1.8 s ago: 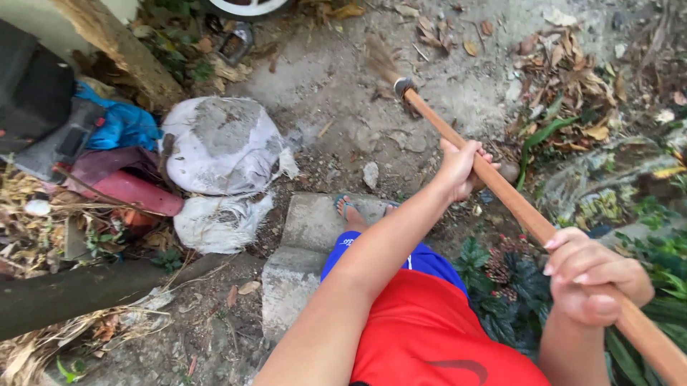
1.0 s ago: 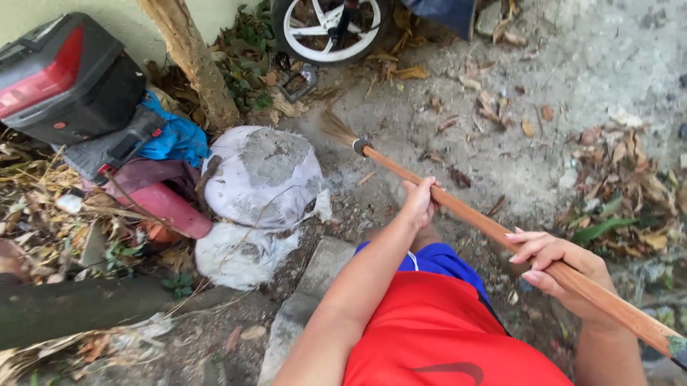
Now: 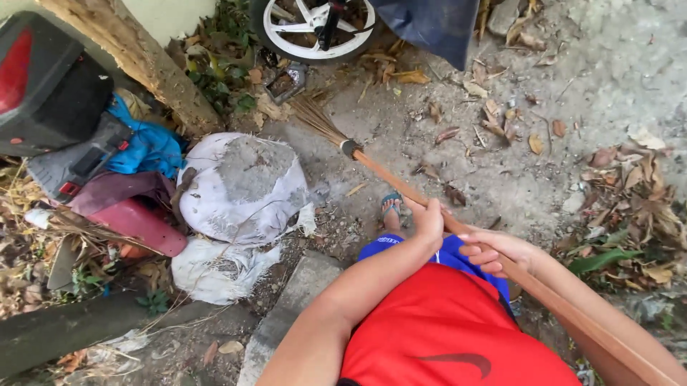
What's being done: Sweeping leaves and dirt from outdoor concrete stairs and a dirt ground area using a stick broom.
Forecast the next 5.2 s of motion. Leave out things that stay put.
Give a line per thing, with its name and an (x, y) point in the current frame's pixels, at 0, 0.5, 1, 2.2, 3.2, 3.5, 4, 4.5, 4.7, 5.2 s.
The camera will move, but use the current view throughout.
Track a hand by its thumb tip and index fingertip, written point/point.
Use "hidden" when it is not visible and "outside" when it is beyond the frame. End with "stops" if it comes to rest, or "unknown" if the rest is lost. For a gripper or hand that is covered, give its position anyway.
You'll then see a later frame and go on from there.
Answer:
stick broom with wooden handle: (408, 193) (486, 174) (504, 168) (467, 174) (485, 209) (401, 190) (472, 182) (468, 205) (454, 196) (455, 185)
large crumpled tan leaf: (274, 107) (274, 107) (274, 107) (274, 107) (274, 107) (274, 107) (274, 107) (274, 107) (274, 107) (328, 91)
left hand: (441, 202)/(409, 194) (519, 194)/(487, 185) (527, 174)/(495, 171) (498, 185)/(471, 182) (549, 250)/(530, 241) (433, 199)/(426, 199) (517, 217)/(504, 217) (513, 244)/(496, 234) (512, 233)/(494, 230) (502, 221)/(492, 213)
right hand: (467, 243)/(455, 233) (521, 219)/(514, 203) (555, 199)/(537, 184) (496, 199)/(491, 193) (556, 272)/(546, 255) (449, 225)/(441, 219) (531, 243)/(522, 232) (519, 259)/(513, 245) (520, 259)/(511, 243) (500, 232)/(496, 228)

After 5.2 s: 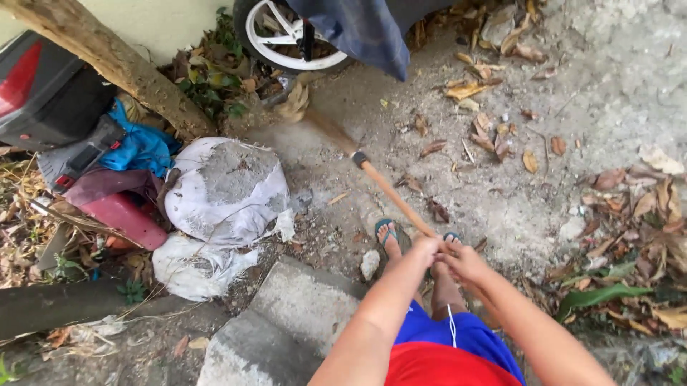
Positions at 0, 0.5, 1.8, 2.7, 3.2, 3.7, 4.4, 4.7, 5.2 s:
stick broom with wooden handle: (399, 203) (443, 165) (557, 135) (521, 201) (654, 213) (437, 235) (463, 230) (359, 211) (409, 214)
large crumpled tan leaf: (294, 102) (355, 85) (355, 85) (355, 85) (355, 85) (355, 85) (475, 48) (458, 51) (458, 51)
long yellow-orange leaf: (465, 91) (465, 91) (465, 91) (465, 91) outside (652, 100) stops
left hand: (447, 244)/(440, 234) (466, 209)/(458, 206) (567, 178)/(551, 172) (549, 260)/(524, 250) (652, 271)/(634, 257) (484, 286)/(470, 280) (500, 293)/(483, 277) (402, 245)/(391, 239) (448, 265)/(438, 258)
right hand: (436, 256)/(436, 251) (465, 230)/(463, 220) (565, 196)/(560, 185) (554, 289)/(553, 265) (639, 297)/(648, 272) (484, 320)/(475, 291) (491, 329)/(496, 300) (399, 272)/(395, 250) (437, 288)/(436, 270)

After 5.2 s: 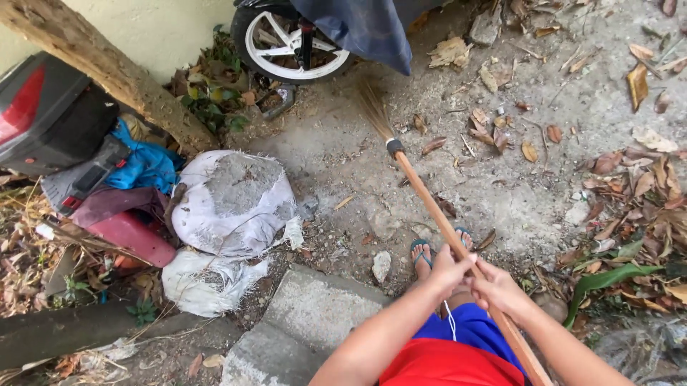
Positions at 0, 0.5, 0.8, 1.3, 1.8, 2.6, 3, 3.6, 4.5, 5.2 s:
stick broom with wooden handle: (429, 204) (450, 205) (459, 220) (522, 236) (478, 264) (582, 243) (653, 230) outside outside outside
left hand: (472, 250)/(461, 245) (484, 241)/(470, 231) (511, 280)/(493, 266) (570, 308)/(555, 299) (538, 298)/(532, 275) (653, 295)/(631, 295) outside outside outside outside
right hand: (466, 272)/(462, 256) (476, 258)/(477, 240) (505, 312)/(505, 284) (562, 342)/(566, 305) (549, 331)/(533, 296) outside/(682, 312) outside outside outside outside

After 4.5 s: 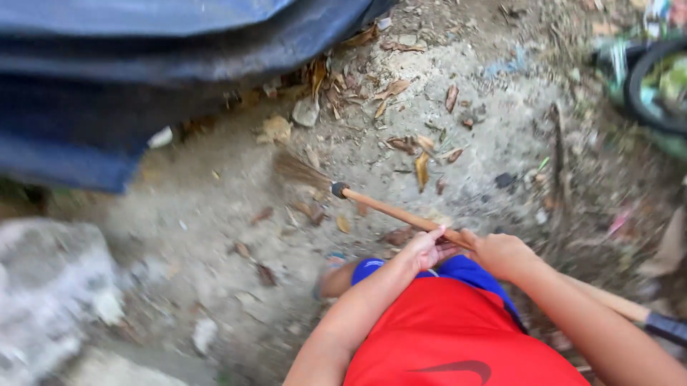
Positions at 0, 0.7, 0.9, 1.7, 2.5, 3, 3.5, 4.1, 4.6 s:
stick broom with wooden handle: (395, 212) (364, 295) (388, 275) (353, 300) (417, 219) (472, 200) (465, 215) (581, 153) (485, 162)
large crumpled tan leaf: (275, 131) (275, 131) (275, 131) (275, 131) (311, 152) (354, 124) (393, 117) (554, 27) outside
left hand: (446, 223)/(449, 230) (399, 267)/(393, 272) (430, 254)/(427, 257) (407, 286)/(404, 284) (487, 246)/(461, 239) (533, 234)/(514, 228) (531, 257)/(512, 249) (622, 195)/(589, 190) (536, 187)/(508, 188)
right hand: (469, 256)/(466, 237) (437, 282)/(417, 273) (453, 272)/(437, 264) (431, 304)/(411, 292) (500, 273)/(485, 252) (539, 251)/(530, 237) (554, 287)/(535, 267) (643, 224)/(632, 206) (570, 200)/(546, 183)

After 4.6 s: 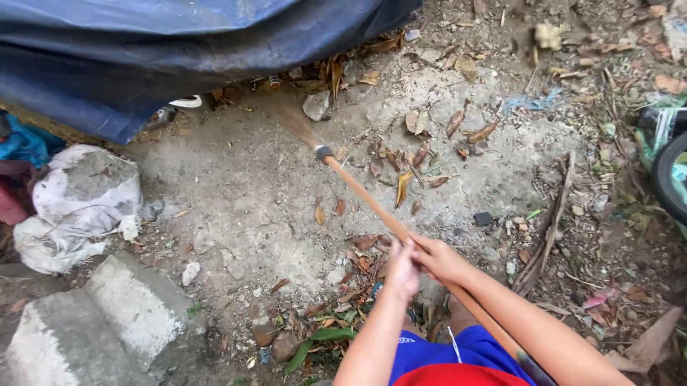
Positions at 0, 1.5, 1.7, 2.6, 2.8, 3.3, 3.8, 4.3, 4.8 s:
stick broom with wooden handle: (369, 200) (433, 149) (462, 161) (535, 229) (451, 253) (480, 280) (459, 256) (546, 251) (520, 323)
left hand: (414, 237)/(402, 230) (455, 185)/(452, 184) (491, 214)/(486, 208) (601, 309)/(598, 306) (515, 298)/(515, 295) (559, 325)/(567, 333) (533, 312)/(538, 313) (606, 307)/(606, 317) outside
right hand: (414, 258)/(405, 236) (452, 198)/(452, 180) (484, 231)/(485, 208) (602, 341)/(594, 306) (530, 339)/(510, 307) (569, 369)/(551, 339) (551, 362)/(533, 325) (608, 356)/(603, 325) outside

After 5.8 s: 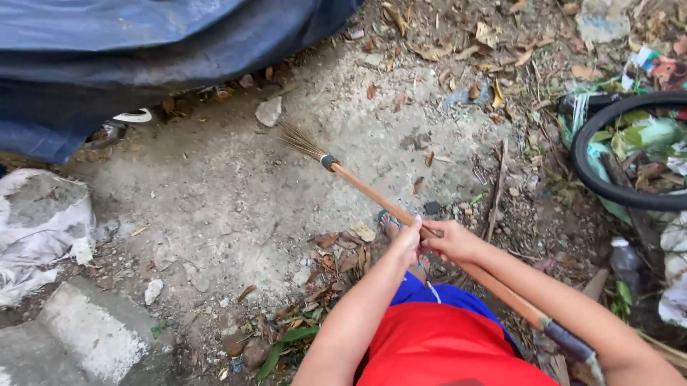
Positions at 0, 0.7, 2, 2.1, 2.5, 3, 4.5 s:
stick broom with wooden handle: (378, 197) (397, 131) (390, 83) (403, 90) (388, 104) (499, 53) (500, 9)
left hand: (421, 214)/(422, 224) (457, 176)/(457, 190) (420, 125)/(421, 135) (427, 132)/(425, 145) (417, 133)/(414, 145) (503, 86)/(506, 97) (540, 93)/(514, 81)
right hand: (428, 243)/(420, 226) (447, 199)/(448, 181) (408, 135)/(416, 123) (416, 152)/(425, 137) (415, 159)/(413, 156) (500, 113)/(505, 99) (502, 60)/(502, 45)

